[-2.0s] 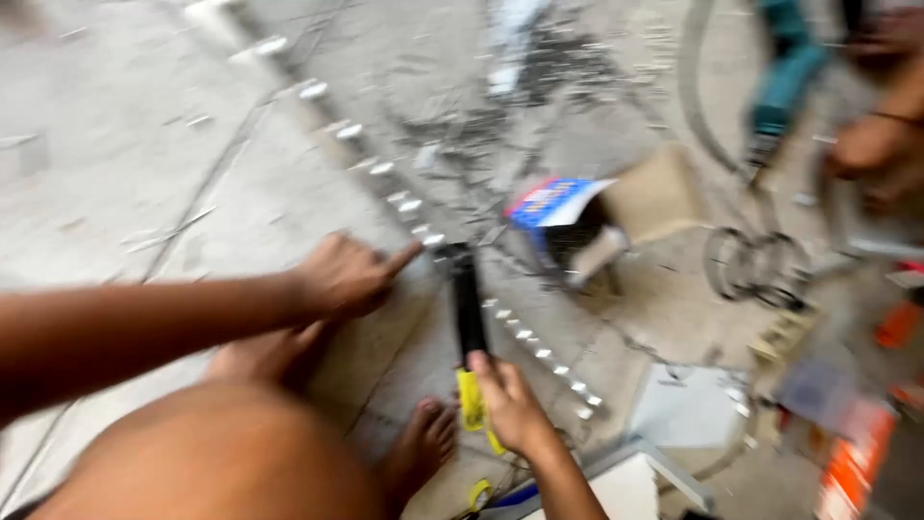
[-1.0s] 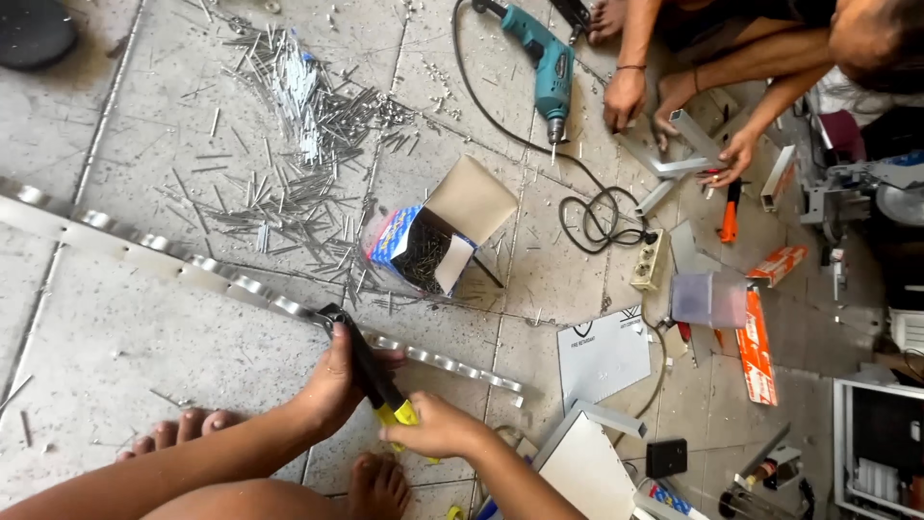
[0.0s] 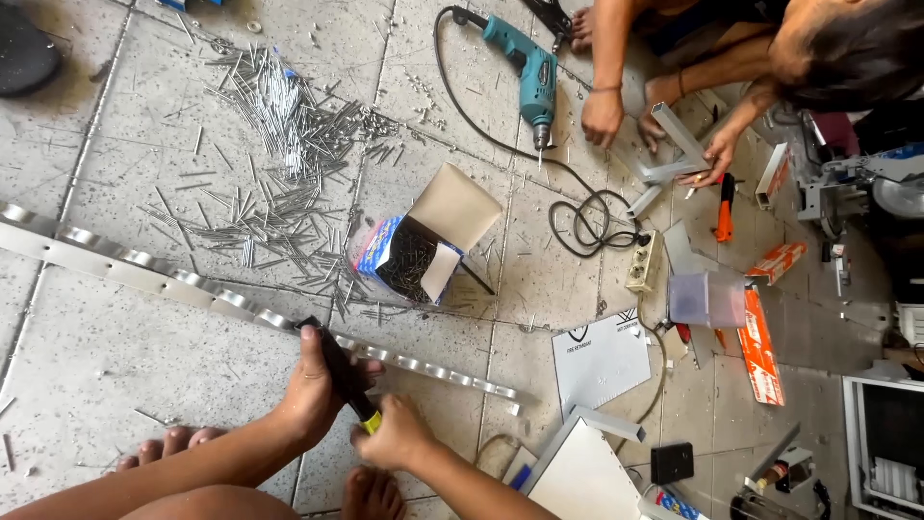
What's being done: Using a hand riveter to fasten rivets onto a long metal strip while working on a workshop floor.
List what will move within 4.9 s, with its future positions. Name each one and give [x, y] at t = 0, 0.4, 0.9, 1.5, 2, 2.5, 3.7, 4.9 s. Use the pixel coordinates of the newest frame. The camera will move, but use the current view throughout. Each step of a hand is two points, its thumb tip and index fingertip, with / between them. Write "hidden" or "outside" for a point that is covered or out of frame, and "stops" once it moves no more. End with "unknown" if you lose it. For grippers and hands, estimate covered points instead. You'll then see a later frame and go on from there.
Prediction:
black hand riveter with yellow grips: [344, 378] [348, 384] [339, 378] [342, 381] [317, 443] [315, 434] [326, 440] [337, 472]
long wavy metal strip: [231, 303] [234, 304] [241, 305] [199, 309] stops
small bunch of black rivets: hidden hidden hidden hidden hidden hidden [407, 318] [381, 389]
left hand: [303, 330]/[342, 355] [298, 335]/[345, 354] [297, 333]/[338, 366] [358, 391]/[346, 373] [290, 486]/[307, 465] [299, 484]/[314, 445] [294, 479]/[304, 461] [303, 506]/[303, 473]
right hand: [358, 430]/[379, 426] [371, 468]/[397, 456] [348, 438]/[376, 422] [411, 470]/[428, 474] [405, 266]/[406, 267] [408, 262]/[408, 259] [382, 323]/[378, 307] [358, 388]/[352, 397]

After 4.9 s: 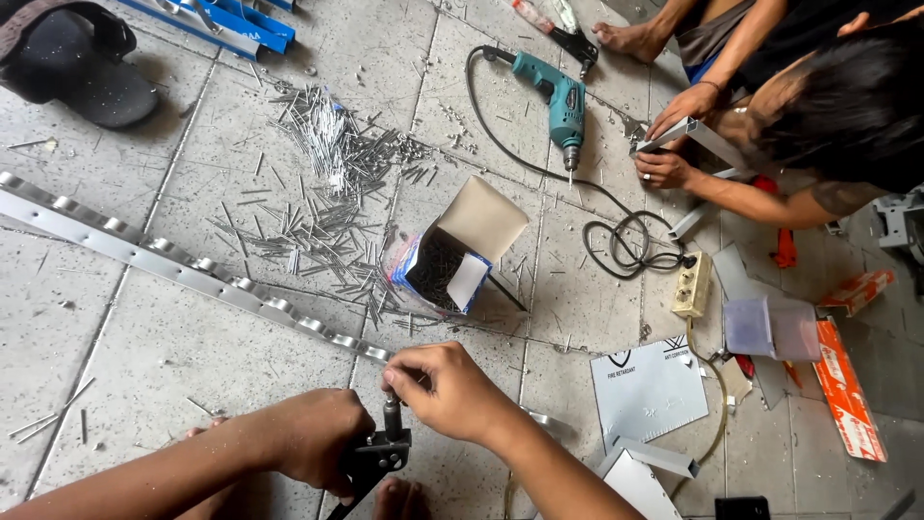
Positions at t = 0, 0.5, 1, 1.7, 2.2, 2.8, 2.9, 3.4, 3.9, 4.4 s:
black hand riveter with yellow grips: [372, 462] [351, 379] [361, 372] [359, 333] [379, 323] [428, 164] [444, 179] stops
small bunch of black rivets: [411, 380] hidden hidden hidden hidden [569, 294] [580, 282] hidden hidden hidden
left hand: [342, 494]/[343, 465] [377, 382]/[357, 370] [379, 374]/[365, 350] [394, 323]/[327, 206] [396, 320]/[361, 201] [436, 195]/[459, 164] [445, 215]/[458, 185] [502, 156]/[507, 112] [498, 164]/[494, 124] [499, 162]/[493, 126]
right hand: [391, 377]/[385, 387] [391, 476]/[368, 413] [353, 460]/[349, 444] [327, 431]/[319, 413] [363, 445]/[346, 394] [561, 286]/[559, 285] [575, 274]/[574, 271] [633, 206]/[648, 187] [609, 172]/[614, 172] [608, 174]/[614, 177]

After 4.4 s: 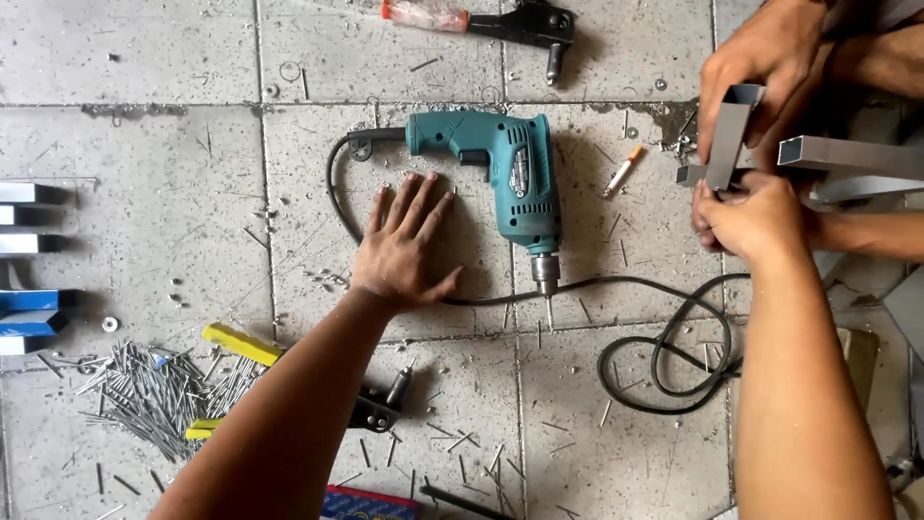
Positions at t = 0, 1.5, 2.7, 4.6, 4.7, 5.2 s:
small bunch of black rivets: hidden hidden [651, 264] hidden outside outside
left hand: [466, 269]/[447, 190] [456, 268]/[439, 192] [450, 282]/[442, 206] unknown
right hand: [702, 196]/[715, 202] [693, 184]/[670, 196] [638, 262]/[655, 224] outside outside outside

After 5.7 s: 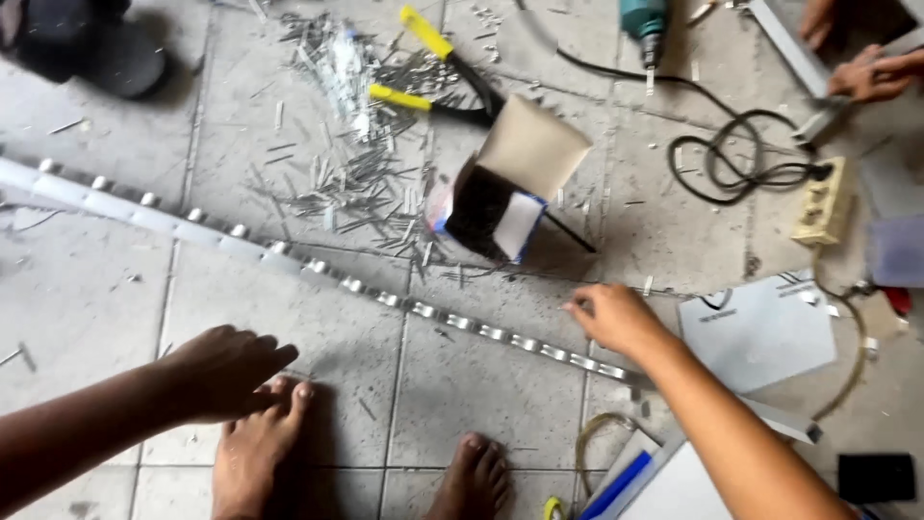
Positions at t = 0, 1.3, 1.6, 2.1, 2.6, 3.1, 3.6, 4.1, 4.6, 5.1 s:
black hand riveter with yellow grips: [455, 90] [438, 105] [460, 79] [426, 269] [473, 347] [459, 347] [463, 335] [466, 341] [454, 335] [424, 319]
long wavy metal strip: [310, 267] [265, 242] [262, 242] [291, 243] [291, 243] [289, 251] [277, 265] [256, 261] [296, 245] [486, 283]
left hand: [268, 442]/[297, 376] [388, 296]/[393, 265] [367, 256]/[364, 241] [469, 249]/[465, 262] [467, 350]/[477, 343] [371, 330]/[389, 278] [369, 331]/[389, 290] [359, 333]/[384, 288] [426, 266]/[468, 298] [380, 268]/[408, 302]
right hand: [572, 311]/[575, 307] [448, 151]/[465, 69] [455, 117]/[468, 55] [496, 325]/[483, 288] [489, 442]/[476, 398] [482, 400]/[467, 398] [498, 375]/[491, 386] [496, 370]/[492, 385] [468, 390]/[490, 397] [449, 390]/[466, 382]

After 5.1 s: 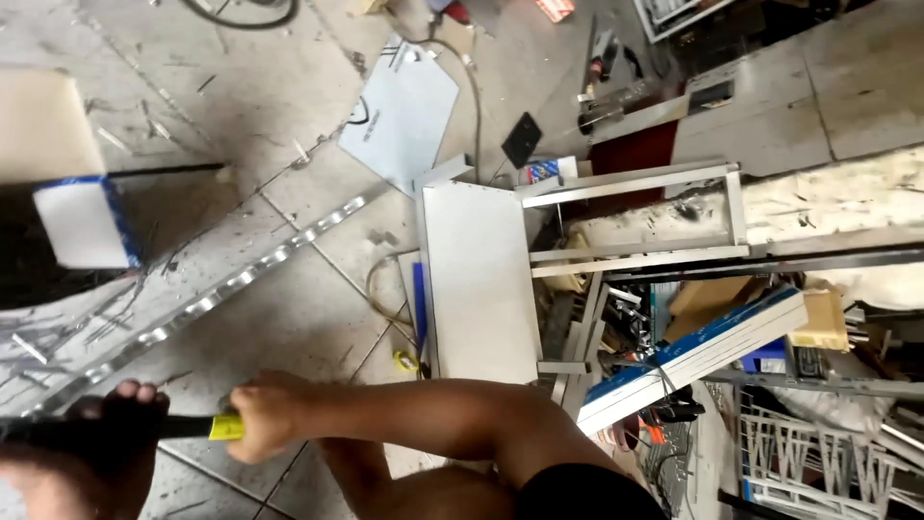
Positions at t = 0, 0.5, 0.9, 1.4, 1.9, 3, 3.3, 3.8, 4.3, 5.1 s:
black hand riveter with yellow grips: [123, 428] [200, 397] [211, 412] [217, 404] outside outside outside outside [215, 417] [232, 413]
long wavy metal strip: [159, 329] [67, 399] outside outside outside outside outside outside outside outside
small bunch of black rivets: hidden hidden hidden hidden [273, 448] [137, 472] [161, 480] hidden hidden hidden
left hand: outside/[88, 425] [87, 400]/[189, 386] [102, 411]/[199, 389] [137, 387]/[204, 384] outside outside outside outside [13, 503]/outside [82, 431]/[76, 423]
right hand: [238, 448]/[255, 419] [279, 442]/[290, 405] [289, 474]/[288, 455] [271, 448]/[298, 419] [254, 484]/[270, 441] [116, 507]/[77, 492] outside/[94, 485] outside [275, 437]/[262, 448] [284, 443]/[274, 453]

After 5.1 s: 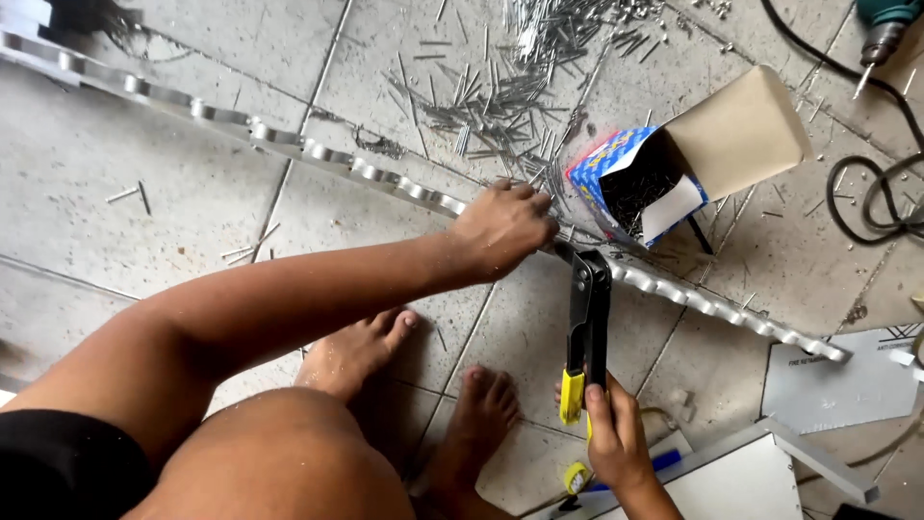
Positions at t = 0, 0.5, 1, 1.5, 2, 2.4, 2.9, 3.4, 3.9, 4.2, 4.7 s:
black hand riveter with yellow grips: [586, 332] [570, 348] [549, 349] [580, 343] [585, 353] [586, 350] [575, 339] [572, 367] [568, 347] [574, 363] [574, 358]
long wavy metal strip: [390, 181] [378, 205] [419, 234] [418, 229] [431, 237] [432, 237] [444, 242] [446, 250] [439, 257] [434, 258] [428, 250]
left hand: [532, 243]/[532, 235] [526, 260]/[522, 250] [520, 273]/[516, 260] [516, 274]/[520, 255] [522, 280]/[525, 263] [520, 271]/[521, 255] [534, 306]/[557, 242] [546, 332]/[566, 327] [541, 340]/[562, 324] [547, 342]/[565, 324] [540, 336]/[561, 322]
right hand: [592, 390]/[565, 381] [577, 397]/[557, 384] [556, 395]/[552, 391] [599, 391]/[591, 388] [605, 390]/[594, 400] [607, 385]/[594, 397] [583, 374]/[577, 403] [598, 453]/[600, 448] [566, 399]/[586, 393] [575, 427]/[597, 417] [592, 443]/[596, 422]

